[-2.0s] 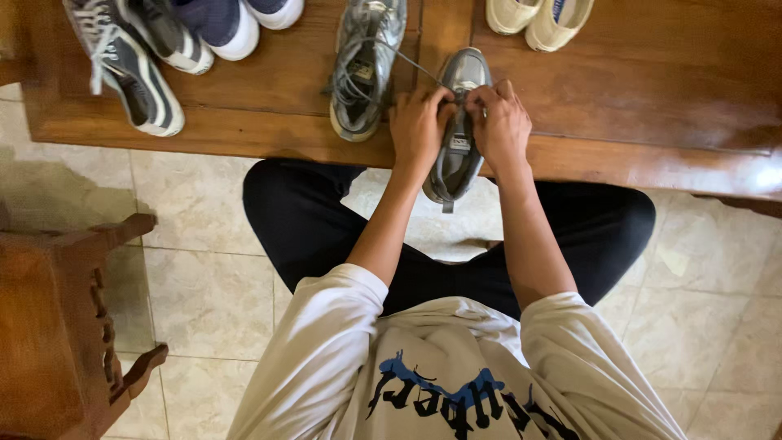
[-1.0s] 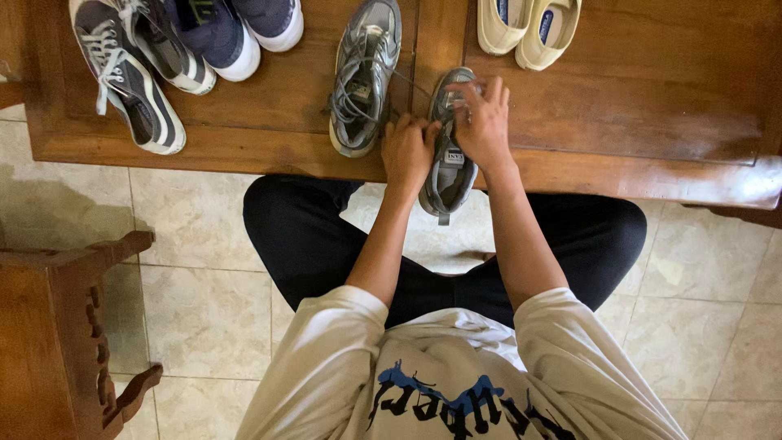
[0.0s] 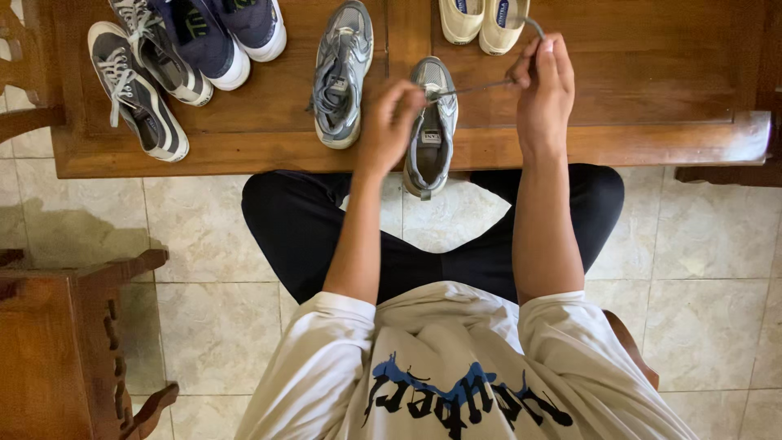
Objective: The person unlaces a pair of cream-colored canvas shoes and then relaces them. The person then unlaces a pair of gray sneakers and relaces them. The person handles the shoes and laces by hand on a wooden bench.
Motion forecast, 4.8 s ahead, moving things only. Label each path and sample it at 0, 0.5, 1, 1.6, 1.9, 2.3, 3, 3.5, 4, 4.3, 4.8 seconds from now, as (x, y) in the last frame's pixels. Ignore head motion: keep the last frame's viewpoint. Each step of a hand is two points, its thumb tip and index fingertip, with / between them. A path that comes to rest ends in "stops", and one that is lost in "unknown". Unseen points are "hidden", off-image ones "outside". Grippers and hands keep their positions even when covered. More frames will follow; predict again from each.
gray shoelace: (458, 90) (385, 96) (402, 109) (406, 104) (420, 104) (411, 105) (437, 113) (434, 111) (433, 110) (435, 110) (451, 109)
left hand: (415, 93)/(421, 103) (336, 86)/(340, 90) (380, 104)/(381, 106) (333, 102)/(336, 104) (413, 108)/(408, 104) (425, 118)/(430, 125) (435, 109)/(432, 111) (439, 117)/(434, 119) (439, 115)/(436, 117) (440, 114)/(438, 116) (432, 117)/(433, 107)
right hand: (549, 40)/(535, 51) (501, 73)/(494, 82) (416, 121)/(414, 118) (456, 109)/(460, 102) (422, 130)/(425, 124) (426, 141)/(423, 136) (443, 131)/(457, 110) (462, 126)/(455, 109) (458, 127)/(452, 110) (457, 119)/(452, 116) (518, 78)/(517, 74)

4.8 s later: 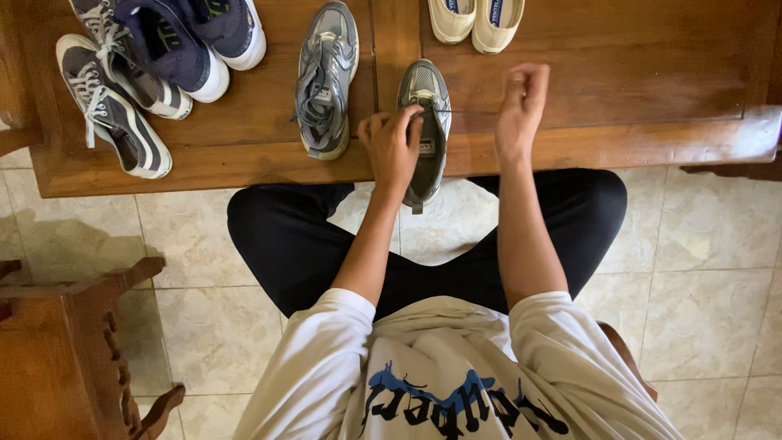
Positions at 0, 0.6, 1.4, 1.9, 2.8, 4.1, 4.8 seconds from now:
gray shoelace: (440, 110) (465, 95) (475, 118) (486, 138) (425, 108) stops
left hand: (420, 120)/(420, 110) (402, 124)/(387, 108) (414, 133)/(398, 122) (393, 118)/(393, 109) (395, 125)/(398, 114) (399, 122)/(397, 114) (406, 117)/(404, 112)
right hand: (510, 76)/(508, 71) (550, 64)/(537, 81) (582, 124)/(562, 107) (598, 78)/(606, 62) (414, 120)/(419, 116) (409, 121)/(414, 118) (422, 126)/(426, 105)

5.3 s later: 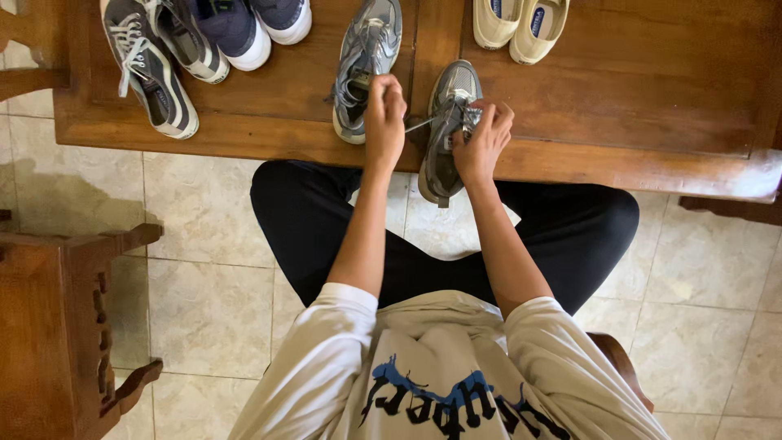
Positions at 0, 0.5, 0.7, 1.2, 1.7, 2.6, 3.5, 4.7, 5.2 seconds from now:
gray shoelace: (435, 119) (437, 114) (433, 121) (445, 110) (428, 108) (457, 94) (457, 96) (455, 112) (456, 112)
left hand: (395, 86)/(401, 89) (386, 106)/(398, 122) (385, 108)/(387, 122) (416, 162)/(407, 146) (402, 126)/(400, 122) (421, 92)/(422, 97) (462, 113)/(460, 84) (462, 119)/(457, 120) (464, 122)/(459, 124)
right hand: (459, 134)/(478, 104) (469, 129)/(501, 96) (467, 130)/(496, 98) (471, 110)/(465, 96) (424, 105)/(425, 106) (532, 54)/(514, 66) (465, 95)/(471, 84) (473, 137)/(469, 123) (472, 139)/(468, 123)

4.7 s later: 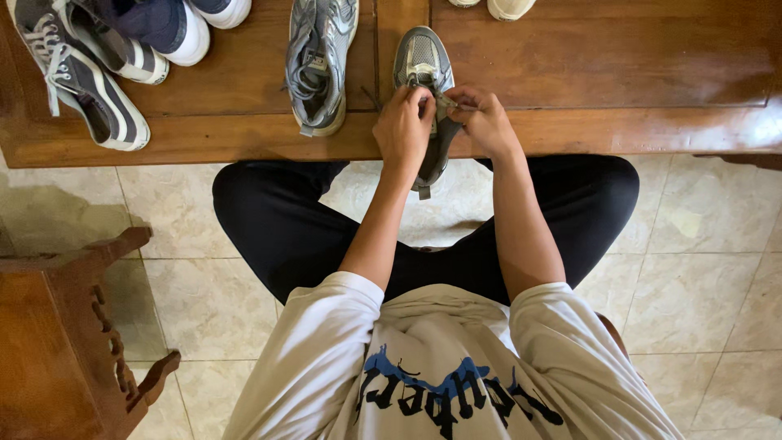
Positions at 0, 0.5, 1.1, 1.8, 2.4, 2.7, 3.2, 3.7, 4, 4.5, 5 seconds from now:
gray sneaker: (429, 108) (429, 112) (430, 114) (429, 112) (434, 115) (433, 119) (433, 119) (432, 110) (437, 122) stops
gray shoelace: (425, 88) (427, 87) (432, 91) (435, 88) (441, 93) (440, 97) (489, 100) (510, 128) (487, 118) (477, 154) (467, 104)
left hand: (433, 98)/(428, 99) (436, 100)/(430, 102) (438, 101)/(433, 101) (439, 97)/(433, 98) (423, 95)/(421, 87) (406, 95)/(405, 87) (398, 96)/(400, 84) (427, 123)/(411, 106) (459, 131)/(455, 100) (465, 170)/(460, 166) (431, 135)/(413, 114)
right hand: (450, 114)/(444, 98) (448, 115)/(443, 98) (447, 115)/(445, 102) (448, 102)/(445, 97) (485, 96)/(483, 89) (470, 111)/(463, 107) (565, 82)/(556, 94) (600, 122)/(587, 128) (527, 125)/(525, 122) (507, 98)/(510, 80) (519, 87)/(523, 85)

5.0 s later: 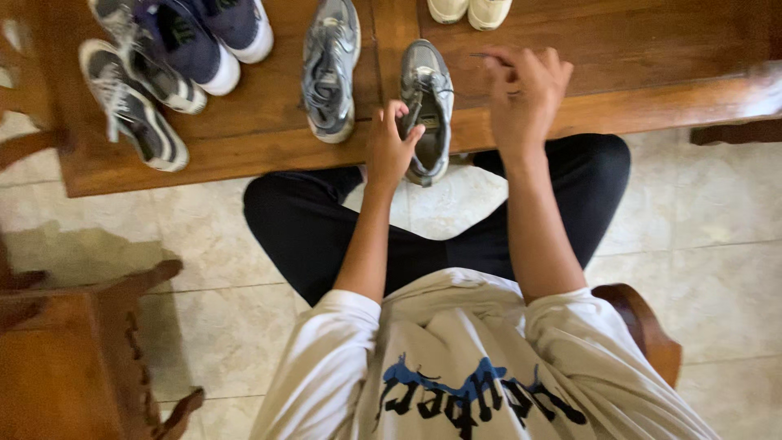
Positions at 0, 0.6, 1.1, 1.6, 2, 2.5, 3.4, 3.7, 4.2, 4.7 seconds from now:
gray shoelace: (442, 88) (416, 90) (412, 91) (409, 92) (409, 97) (427, 96) (409, 93) (410, 93) (411, 87) (426, 90)
left hand: (421, 130)/(403, 113) (396, 111)/(396, 104) (400, 112)/(396, 105) (396, 106)/(396, 101) (368, 79)/(373, 79) (399, 111)/(396, 114) (397, 134)/(396, 134) (387, 136)/(380, 134) (406, 111)/(409, 91) (399, 108)/(406, 105)
right hand: (485, 68)/(487, 64) (412, 106)/(414, 106) (409, 105)/(416, 100) (415, 109)/(418, 98) (434, 113)/(424, 91) (442, 107)/(447, 85) (413, 103)/(406, 93) (411, 101)/(408, 99) (424, 78)/(418, 71) (468, 57)/(456, 46)

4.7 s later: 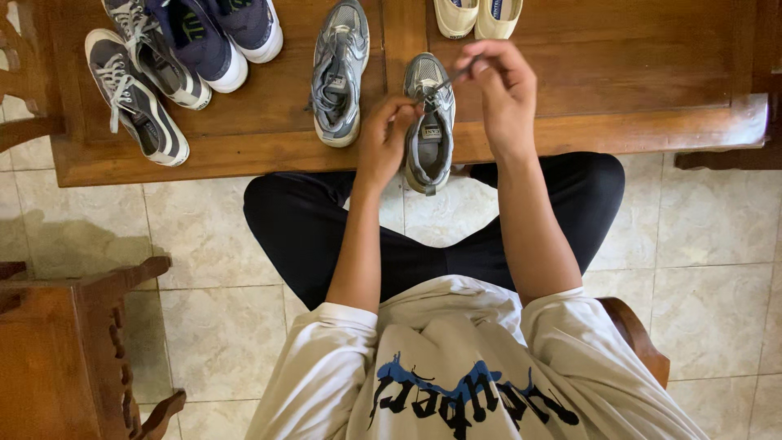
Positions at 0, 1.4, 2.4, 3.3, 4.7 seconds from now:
gray shoelace: (436, 90) (432, 97) (451, 98) (438, 100) (435, 103)
left hand: (408, 108)/(415, 105) (399, 106)/(396, 98) (433, 108)/(428, 104) (435, 110)/(431, 102) (442, 122)/(436, 125)
right hand: (479, 61)/(469, 50) (451, 109)/(451, 88) (484, 83)/(492, 68) (442, 130)/(456, 105) (455, 128)/(455, 116)

